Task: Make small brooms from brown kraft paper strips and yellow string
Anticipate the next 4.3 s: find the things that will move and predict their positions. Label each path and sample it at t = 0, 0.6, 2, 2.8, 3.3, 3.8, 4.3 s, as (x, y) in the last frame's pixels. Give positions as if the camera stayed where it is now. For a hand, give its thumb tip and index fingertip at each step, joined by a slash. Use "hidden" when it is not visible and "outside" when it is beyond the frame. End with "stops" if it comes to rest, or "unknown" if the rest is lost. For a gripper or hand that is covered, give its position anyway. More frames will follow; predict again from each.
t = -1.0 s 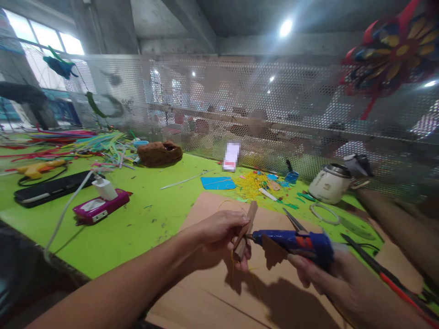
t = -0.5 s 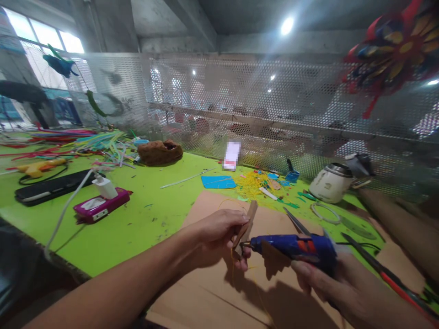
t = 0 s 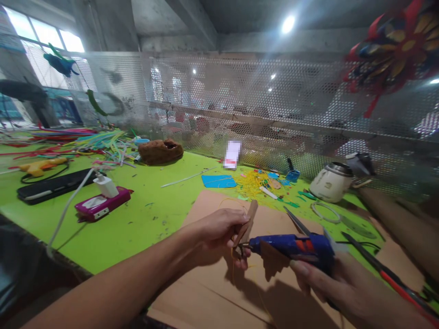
blue hot glue gun: (298, 249) (302, 235) (296, 241) (295, 253) (302, 234) (299, 239) (314, 219)
folded brown paper piece: (273, 260) (275, 240) (271, 248) (273, 265) (278, 239) (275, 246) (289, 222)
left hand: (249, 219)/(248, 232) (248, 218)/(250, 244) (250, 219)/(248, 237) (249, 219)/(249, 233) (249, 217)/(254, 239) (248, 218)/(255, 234) (248, 214)/(249, 232)
right hand: (288, 261)/(306, 288) (287, 241)/(303, 278) (283, 251)/(300, 286) (290, 267)/(299, 286) (293, 238)/(294, 268) (289, 248)/(294, 275) (306, 225)/(300, 249)

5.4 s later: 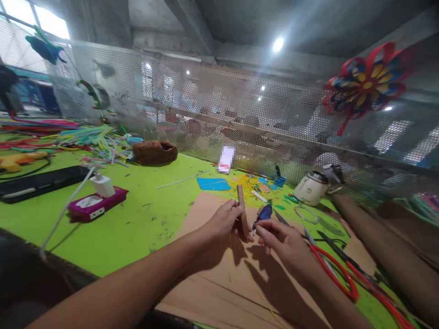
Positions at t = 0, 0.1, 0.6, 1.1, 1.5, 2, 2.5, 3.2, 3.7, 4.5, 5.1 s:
pleated brown paper bundle: (243, 212) (243, 213) (249, 213) (246, 216) (248, 217) (250, 218) (247, 215) (245, 213) (249, 212) (256, 221) (247, 217)
yellow string: (230, 270) (231, 269) (231, 268) (230, 270) hidden hidden hidden hidden hidden (249, 278) (251, 273)
left hand: (246, 208)/(245, 217) (248, 209)/(245, 217) (253, 212)/(251, 217) (249, 212)/(248, 217) (256, 220)/(250, 221) (257, 220)/(252, 222) (251, 217)/(247, 220) (250, 209)/(247, 213) (254, 211)/(253, 214) (259, 213)/(265, 214) (257, 214)/(260, 213)
right hand: (260, 228)/(256, 231) (252, 230)/(249, 238) (249, 233)/(247, 244) (252, 235)/(251, 244) (251, 236)/(249, 243) (252, 232)/(249, 242) (248, 236)/(246, 245) (249, 239)/(248, 248) (258, 240)/(252, 243) (253, 247)/(258, 259) (252, 254)/(256, 257)

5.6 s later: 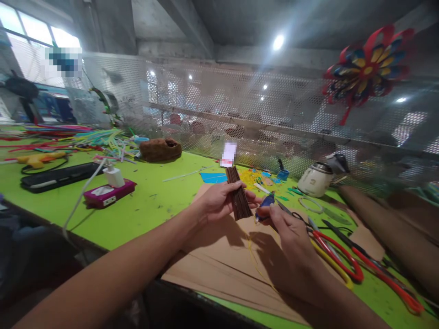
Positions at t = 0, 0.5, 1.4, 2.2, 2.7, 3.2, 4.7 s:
pleated brown paper bundle: (237, 193) (237, 194) (238, 199) (240, 210) (241, 202) (240, 206) (202, 177)
yellow string: (251, 246) (243, 238) (242, 248) (245, 247) (255, 235) (254, 238) (218, 237)
left hand: (241, 184)/(247, 188) (240, 186)/(249, 186) (244, 192)/(252, 195) (254, 206)/(258, 215) (258, 202)/(248, 213) (256, 202)/(255, 211) (203, 165)/(202, 168)
right hand: (272, 210)/(257, 214) (252, 225)/(248, 241) (256, 223)/(251, 243) (271, 214)/(267, 224) (278, 211)/(274, 216) (281, 209)/(276, 212) (275, 225)/(258, 239)

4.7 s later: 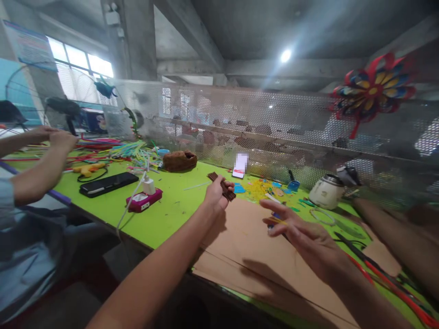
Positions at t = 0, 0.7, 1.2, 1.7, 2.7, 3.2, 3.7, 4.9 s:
pleated brown paper bundle: (222, 186) (232, 194) (231, 197) (233, 200) (238, 202) (244, 200) (253, 196) (259, 240)
yellow string: (237, 239) (242, 240) (242, 239) (244, 241) (247, 247) (248, 245) (249, 247) (284, 253)
left hand: (222, 176)/(222, 179) (234, 183)/(236, 186) (235, 184)/(235, 190) (236, 187)/(235, 193) (236, 189)/(241, 193) (246, 192)/(250, 197) (266, 210)/(266, 205) (266, 244)/(266, 249)
right hand: (289, 229)/(275, 239) (269, 220)/(268, 217) (257, 226)/(253, 236) (254, 227)/(253, 242) (264, 212)/(262, 214) (253, 218)/(248, 223) (259, 212)/(256, 216) (301, 250)/(307, 268)

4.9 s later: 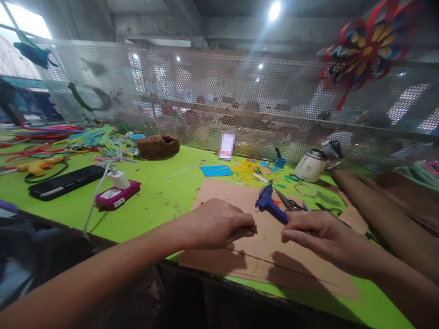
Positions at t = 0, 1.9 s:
pleated brown paper bundle: (244, 229) (208, 241)
yellow string: (270, 239) (283, 270)
left hand: (252, 233)/(252, 237) (264, 281)/(266, 276)
right hand: (286, 235)/(292, 251) (289, 285)/(277, 260)

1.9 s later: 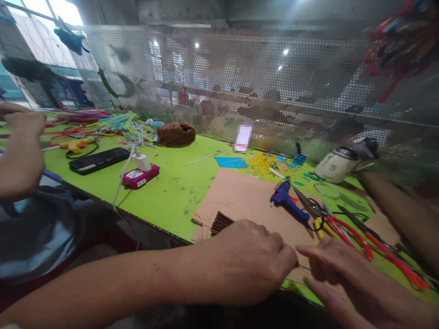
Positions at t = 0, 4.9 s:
pleated brown paper bundle: (224, 226) (358, 242)
yellow string: (302, 263) (347, 275)
left hand: (280, 271)/(282, 266) (308, 228)/(300, 231)
right hand: (308, 279)/(298, 253) (336, 252)/(315, 232)

